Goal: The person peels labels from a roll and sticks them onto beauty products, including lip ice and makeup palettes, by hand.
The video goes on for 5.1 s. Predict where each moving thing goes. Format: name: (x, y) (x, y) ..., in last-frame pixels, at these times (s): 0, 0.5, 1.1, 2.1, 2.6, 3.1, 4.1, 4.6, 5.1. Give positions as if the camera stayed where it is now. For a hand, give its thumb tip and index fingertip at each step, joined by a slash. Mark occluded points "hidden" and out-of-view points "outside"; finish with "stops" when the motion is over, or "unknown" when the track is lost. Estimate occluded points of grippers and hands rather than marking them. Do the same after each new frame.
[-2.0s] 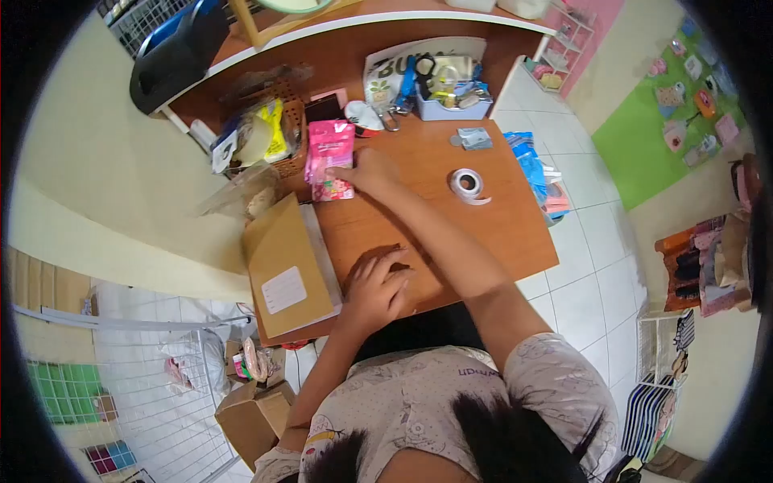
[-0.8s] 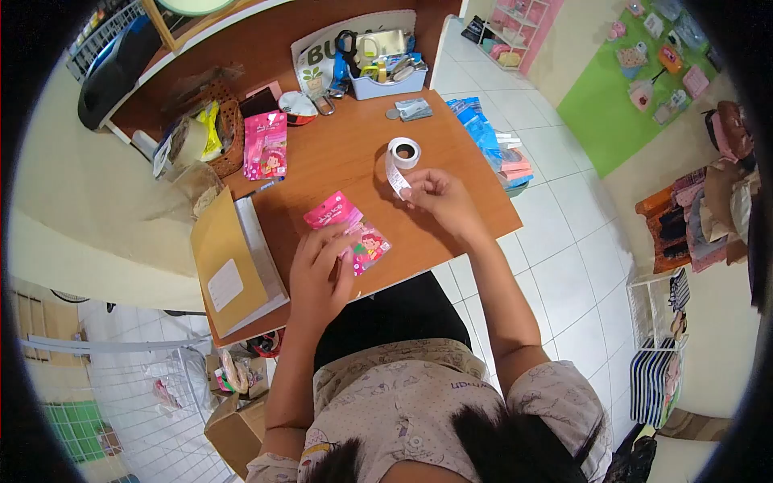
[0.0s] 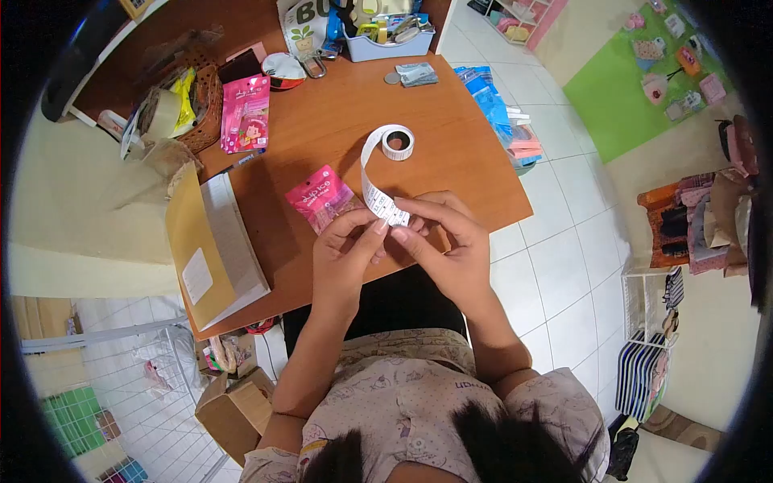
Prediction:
pink Lip Ice packet: (329, 204) (329, 204) (329, 204) (329, 204) (329, 204) (329, 204) (329, 204) (325, 220) (325, 221)
small white price label: hidden hidden hidden (411, 204) (358, 244) (356, 251) (351, 264) (380, 221) (342, 197)
left hand: (379, 225)/(383, 218) (381, 219)/(387, 213) (388, 225)/(391, 218) (302, 221)/(299, 205) (341, 260)/(352, 241) (322, 256)/(336, 240) (343, 270)/(351, 248) (312, 219)/(286, 192) (314, 217)/(275, 188)
right hand: (401, 234)/(400, 204) (394, 231)/(393, 206) (405, 224)/(397, 206) (424, 207)/(428, 200) (364, 264)/(368, 253) (366, 266)/(370, 255) (364, 260)/(361, 245) (393, 224)/(389, 213) (352, 196)/(351, 195)

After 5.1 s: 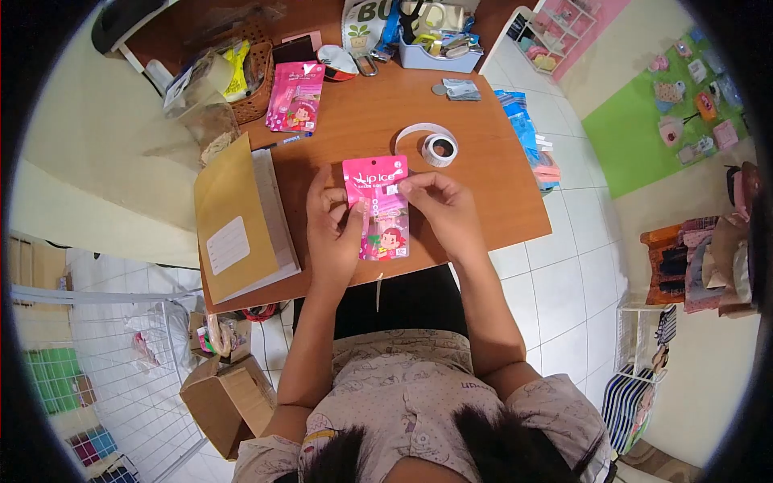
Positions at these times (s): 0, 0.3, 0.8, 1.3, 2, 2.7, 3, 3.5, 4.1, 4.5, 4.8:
small white price label: (393, 190) (389, 186) (387, 185) (390, 186) (393, 191) (407, 213) (392, 167) (383, 164) (388, 164) (386, 164) (395, 166)
left hand: (360, 204)/(325, 170) (358, 206)/(323, 171) (362, 207)/(330, 171) (361, 207)/(330, 171) (360, 207)/(332, 172) (359, 207)/(333, 172) (362, 211)/(344, 176) (364, 212)/(347, 177) (366, 215)/(347, 177) (364, 212)/(346, 177) (367, 212)/(356, 181)
right hand: (402, 190)/(400, 189) (400, 183)/(398, 183) (397, 182)/(396, 182) (402, 186)/(399, 183) (406, 190)/(403, 185) (410, 213)/(408, 207) (404, 166)/(401, 163) (394, 163)/(394, 162) (391, 168)/(397, 166) (395, 167)/(397, 165) (401, 171)/(401, 168)

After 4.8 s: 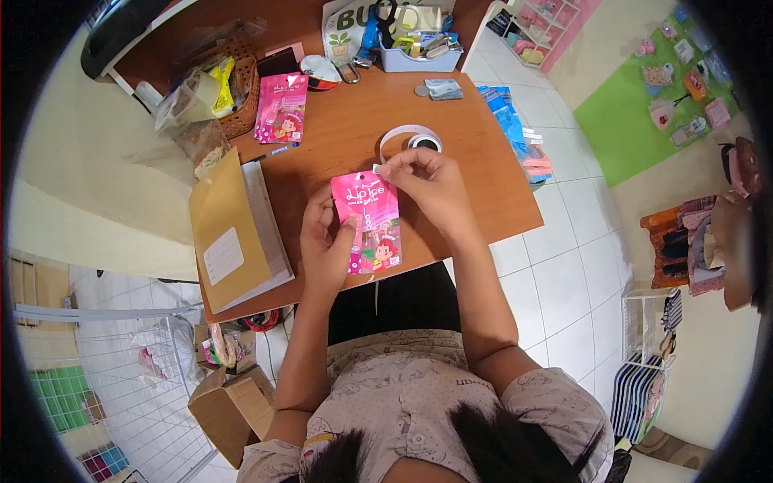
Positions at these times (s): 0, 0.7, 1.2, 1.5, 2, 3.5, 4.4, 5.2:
pink Lip Ice packet: (367, 222) (376, 237) (375, 237) (376, 238) (371, 241) (382, 225) (449, 114) (449, 114)
pink Lip Ice packet: (281, 109) (281, 109) (281, 109) (281, 109) (281, 109) (281, 109) (283, 99) (354, 186)
small white price label: (377, 169) (380, 190) (376, 191) (376, 192) (373, 197) hidden hidden hidden
left hand: (353, 216)/(342, 186) (370, 198)/(359, 176) (367, 199)/(358, 179) (366, 199)/(359, 181) (365, 198)/(353, 182) (337, 195)/(327, 173) (306, 125)/(280, 98) (367, 216)/(345, 180)
right hand: (383, 173)/(383, 170) (389, 188)/(387, 185) (383, 190)/(385, 186) (383, 192)/(384, 189) (382, 193)/(384, 192) (398, 215)/(400, 210) (479, 90)/(482, 93) (467, 97)/(464, 99)

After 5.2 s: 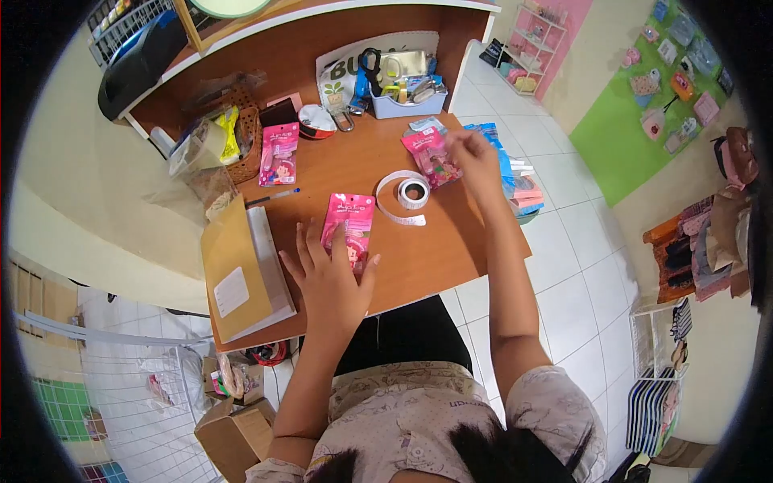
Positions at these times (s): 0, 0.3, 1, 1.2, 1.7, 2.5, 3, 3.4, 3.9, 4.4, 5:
left hand: (359, 257)/(337, 225) (405, 281)/(407, 265) (400, 252)/(405, 250) (397, 251)/(404, 247) (395, 249)/(403, 250) (393, 247)/(400, 249) (392, 249)/(394, 237) (404, 256)/(407, 244) (404, 259)/(401, 243) (409, 266)/(411, 248) (358, 225)/(327, 198)
right hand: (448, 140)/(446, 142) (420, 224)/(421, 216) (416, 248)/(417, 239) (415, 248)/(415, 240) (411, 259)/(414, 243) (410, 260)/(412, 245) (415, 254)/(420, 237) (413, 252)/(419, 241) (420, 257)/(423, 254) (420, 259)/(422, 257) (407, 229)/(406, 227)

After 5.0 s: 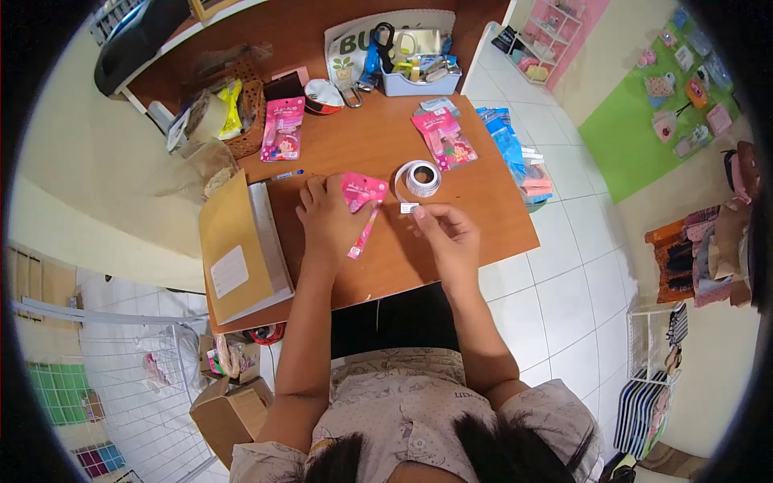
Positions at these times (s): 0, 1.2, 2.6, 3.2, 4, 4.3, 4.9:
pink Lip Ice packet: (358, 211) (360, 247) (359, 252) (364, 253) (401, 183) (442, 133) (431, 137)
small white price label: (408, 208) (366, 201) (361, 209) (366, 210) hidden hidden hidden
left hand: (363, 205)/(332, 175) (348, 218)/(357, 213) (352, 234)/(354, 223) (359, 238)/(359, 226) (303, 239)/(286, 212) (215, 262)/(187, 260) (243, 268)/(216, 267)
right hand: (416, 211)/(415, 210) (373, 204)/(375, 203) (366, 212)/(372, 212) (368, 213)/(384, 218) (408, 162)/(415, 155) (449, 110)/(462, 102) (257, 270)/(280, 240)

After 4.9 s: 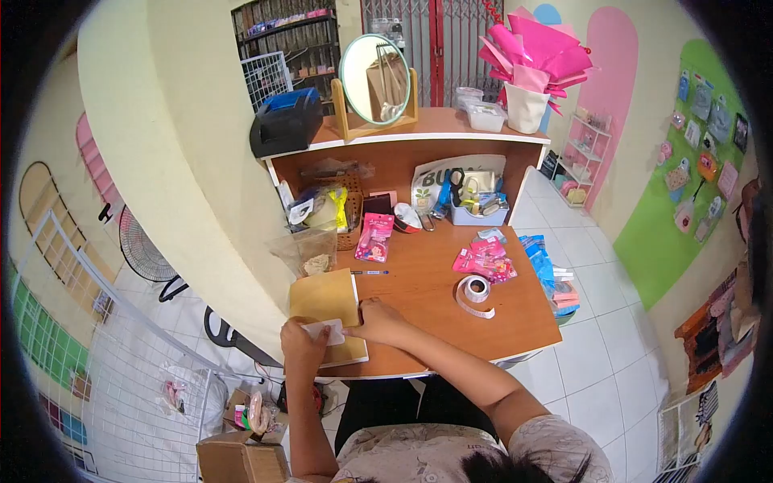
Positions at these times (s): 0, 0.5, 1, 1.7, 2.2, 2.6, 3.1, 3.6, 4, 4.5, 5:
brown paper-covered notebook: (326, 318) (332, 327) (345, 337) (424, 271) (505, 137) (443, 115) (414, 123) stops
round mirror on wooden stand: (376, 82) (376, 82) (376, 82) (376, 82) (377, 84) (344, 82) (347, 87) (352, 88) stops
left hand: (327, 330)/(304, 324) (317, 335)/(283, 315) (332, 352)/(298, 324) (358, 244)/(341, 215) (366, 57)/(365, 24) (328, 55)/(335, 39) (345, 57)/(342, 49) (358, 64)/(349, 42) (349, 149)/(353, 116) (368, 299)/(370, 286) (366, 318)/(369, 307)
right hand: (343, 333)/(363, 317) (351, 328)/(358, 318) (358, 325)/(363, 306) (458, 257)/(454, 234) (542, 128)/(535, 115) (470, 101)/(471, 91) (431, 111)/(431, 115) (431, 109)/(434, 103) (425, 217)/(425, 213) (391, 246)/(401, 248) (390, 247)/(396, 249)

